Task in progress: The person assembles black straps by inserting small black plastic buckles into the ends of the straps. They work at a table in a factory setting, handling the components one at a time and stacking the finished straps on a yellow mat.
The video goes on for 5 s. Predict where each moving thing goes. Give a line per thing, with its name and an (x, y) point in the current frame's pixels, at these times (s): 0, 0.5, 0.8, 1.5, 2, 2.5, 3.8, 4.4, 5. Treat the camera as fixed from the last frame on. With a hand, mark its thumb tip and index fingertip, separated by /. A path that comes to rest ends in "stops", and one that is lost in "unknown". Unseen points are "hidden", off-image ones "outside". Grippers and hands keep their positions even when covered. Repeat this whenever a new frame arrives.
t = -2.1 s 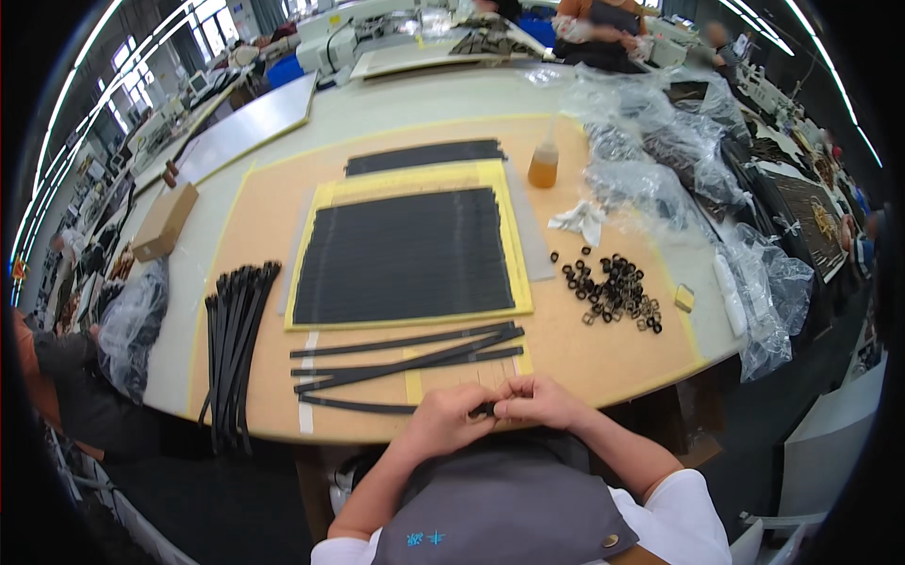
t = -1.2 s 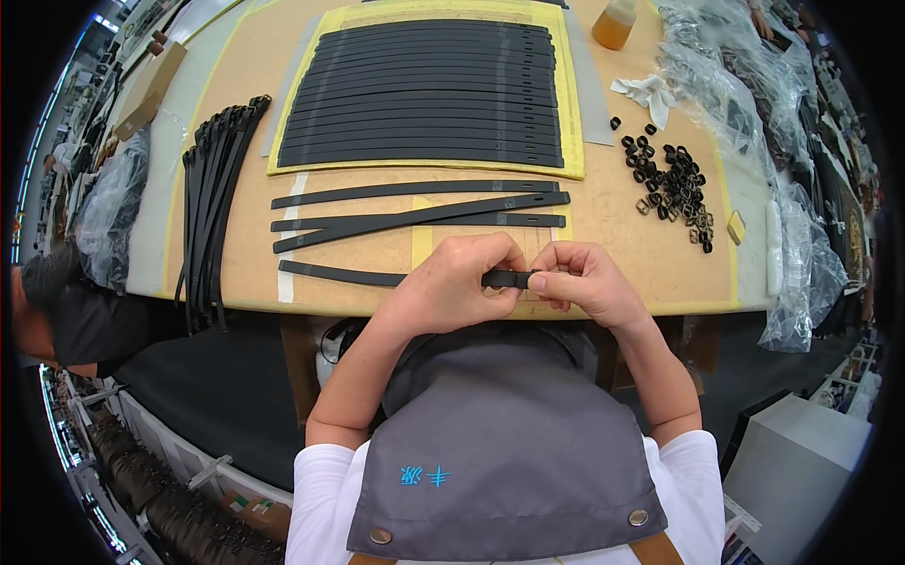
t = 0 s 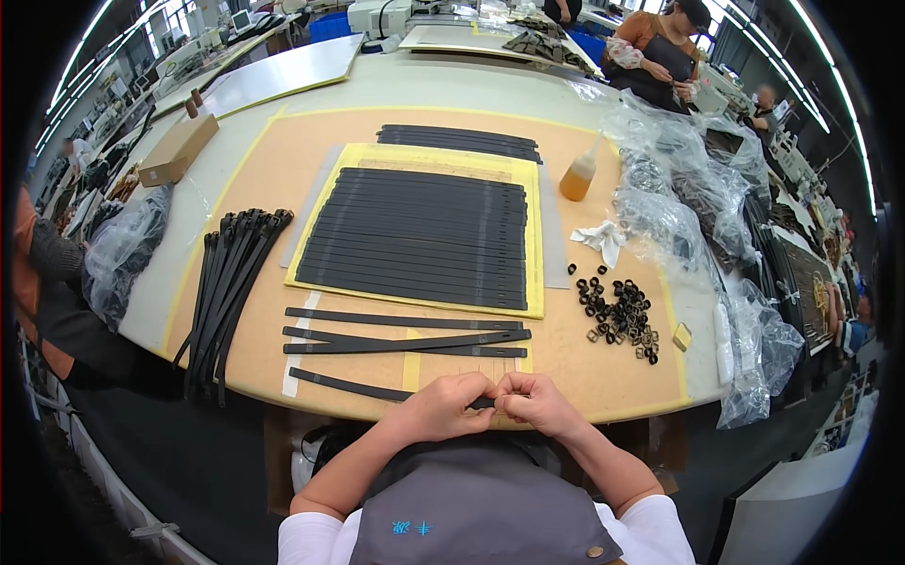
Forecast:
black strap with buckle: (400, 397) (402, 404) (405, 403) (422, 394) (411, 390) (402, 389) stops
small black keeper loop: (571, 268) (571, 268) (571, 268) (571, 268) (566, 271) (509, 336) (506, 336) (522, 337) (494, 358)
left hand: (491, 412)/(492, 399) (488, 427)/(490, 410) (487, 437)/(484, 421) (463, 412)/(465, 399) (454, 398)/(454, 387) (474, 386)/(470, 369) (512, 355)/(499, 340) (262, 269)/(228, 250) (371, 360)/(371, 348)
right hand: (498, 401)/(496, 407) (492, 414)/(494, 426) (488, 424)/(502, 439) (497, 411)/(506, 416) (566, 268)/(568, 263) (515, 330)/(512, 329) (510, 331)/(506, 318) (520, 330)/(516, 316) (494, 366)/(488, 348)

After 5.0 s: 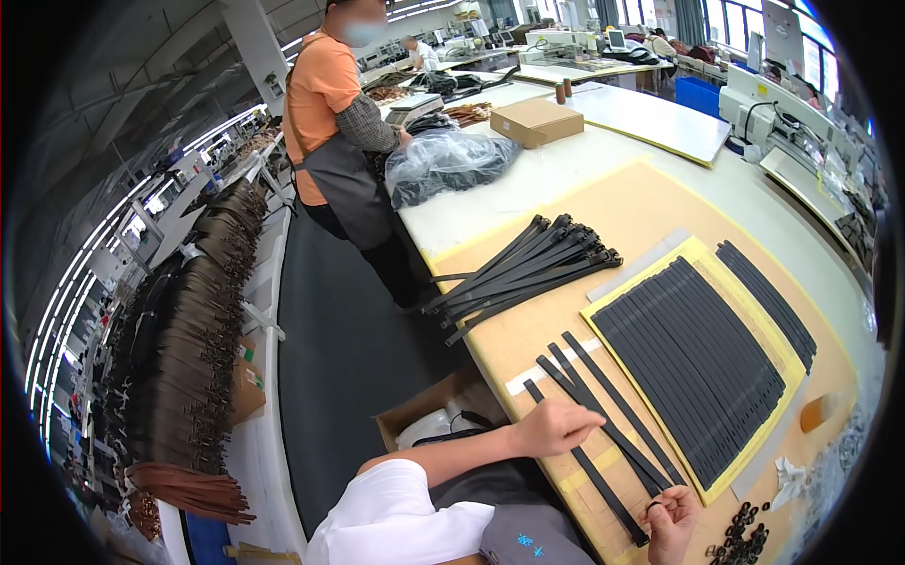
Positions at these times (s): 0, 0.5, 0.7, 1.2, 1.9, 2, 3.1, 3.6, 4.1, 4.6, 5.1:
small black keeper loop: (655, 504) (575, 539) (569, 536) (569, 537) (568, 536) (568, 536) (571, 534) (571, 536) (565, 539) (577, 543) (589, 547)
left hand: (592, 427)/(603, 420) (584, 459)/(597, 453) (584, 458)/(596, 453) (585, 456)/(595, 453) (585, 455)/(595, 452) (585, 456)/(595, 452) (583, 457)/(595, 452) (582, 457)/(594, 453) (580, 456)/(591, 454) (572, 444)/(580, 447) (578, 448)/(586, 450)
right hand: (650, 510)/(661, 494) (572, 546)/(583, 532) (566, 542)/(574, 530) (564, 544)/(574, 529) (565, 544)/(575, 529) (565, 544)/(575, 529) (565, 542)/(575, 527) (564, 543)/(575, 527) (560, 545)/(568, 531) (550, 533)/(551, 519) (556, 529)/(563, 512)

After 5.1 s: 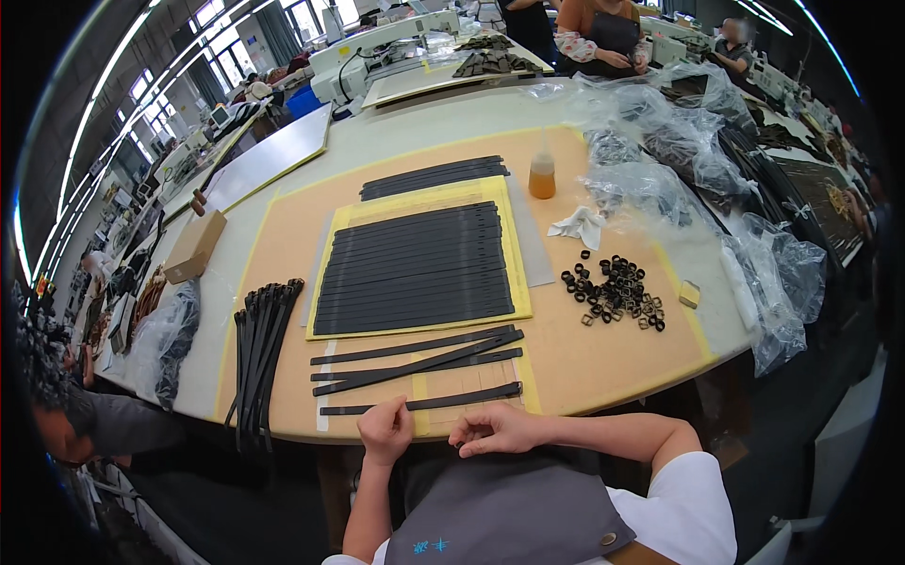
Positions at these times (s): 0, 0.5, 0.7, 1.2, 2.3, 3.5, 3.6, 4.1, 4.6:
black slotted strap: (419, 366) (419, 366) (419, 366) (425, 365) (417, 367) (415, 392) (416, 392) stops
small black keeper loop: (484, 431) (487, 422) (516, 405) (551, 375) (507, 346) (467, 375) (469, 373) hidden hidden
small black keeper loop: hidden hidden hidden hidden hidden (573, 304) (561, 323) (571, 309) (571, 309)
small metal buckle: (587, 321) (587, 321) (587, 321) (587, 321) (587, 321) hidden hidden (590, 319) (584, 342)
left hand: (402, 404)/(405, 399) (483, 441)/(484, 419) (484, 427)/(486, 405) (497, 345)/(489, 338) (487, 363)/(484, 347) (485, 378)/(479, 366) (485, 376)/(480, 363) (489, 377)/(483, 362) (494, 378)/(487, 364)
right hand: (463, 454)/(453, 442) (484, 430)/(480, 415) (515, 413)/(517, 398) (547, 381)/(554, 368) (508, 349)/(511, 339) (576, 306)/(584, 304) (567, 328)/(573, 323) (598, 318)/(603, 319) (587, 340)/(592, 337)

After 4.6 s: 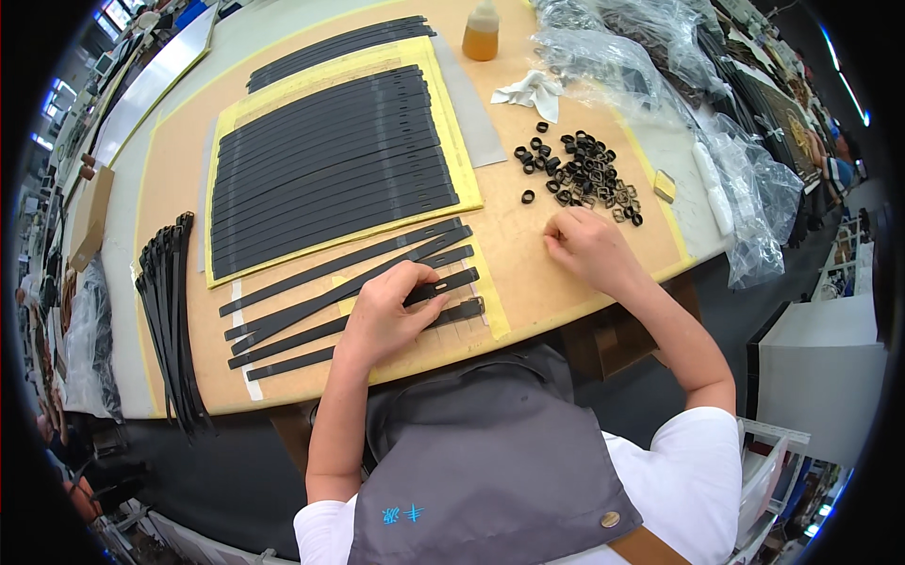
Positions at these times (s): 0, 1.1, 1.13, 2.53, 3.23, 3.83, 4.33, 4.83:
black slotted strap: (353, 321) (347, 322) (346, 323) (340, 345) (345, 337) (343, 343) stops
small metal buckle: (547, 237) (540, 251) (535, 251) (464, 302) (459, 301) (466, 317) stops
left hand: (441, 296)/(429, 280) (439, 299)/(426, 281) (439, 299)/(426, 281) (444, 321)/(435, 303) (455, 320)/(442, 299) (447, 325)/(444, 312) (447, 330)/(436, 309) (439, 326)/(433, 309)
right hand: (551, 235)/(558, 231) (543, 249)/(549, 245) (539, 249)/(546, 246) (467, 298)/(466, 300) (451, 290)/(453, 284) (452, 314)/(451, 305) (450, 312)/(454, 312) (450, 315)/(457, 317)

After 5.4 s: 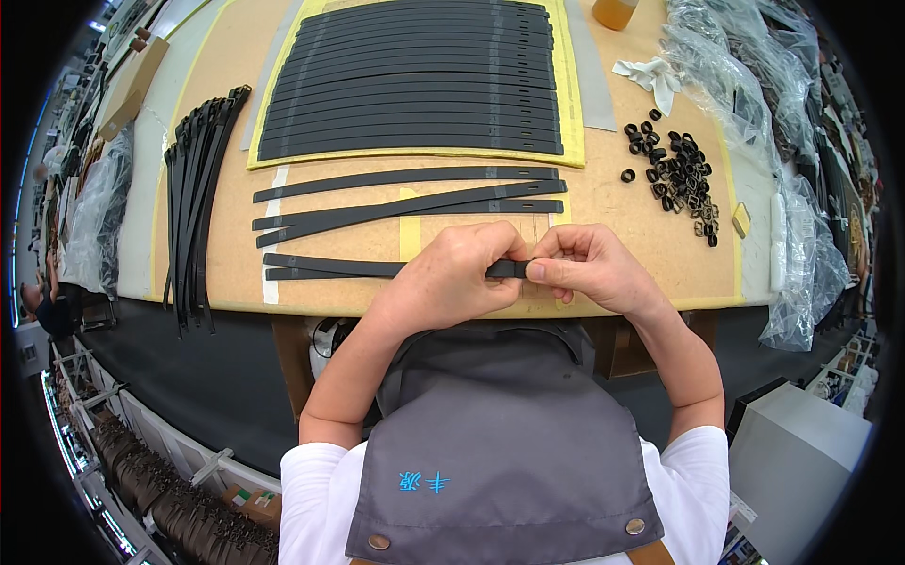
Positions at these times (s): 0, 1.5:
black slotted strap: (404, 270) (424, 269)
small metal buckle: (536, 270) (562, 273)

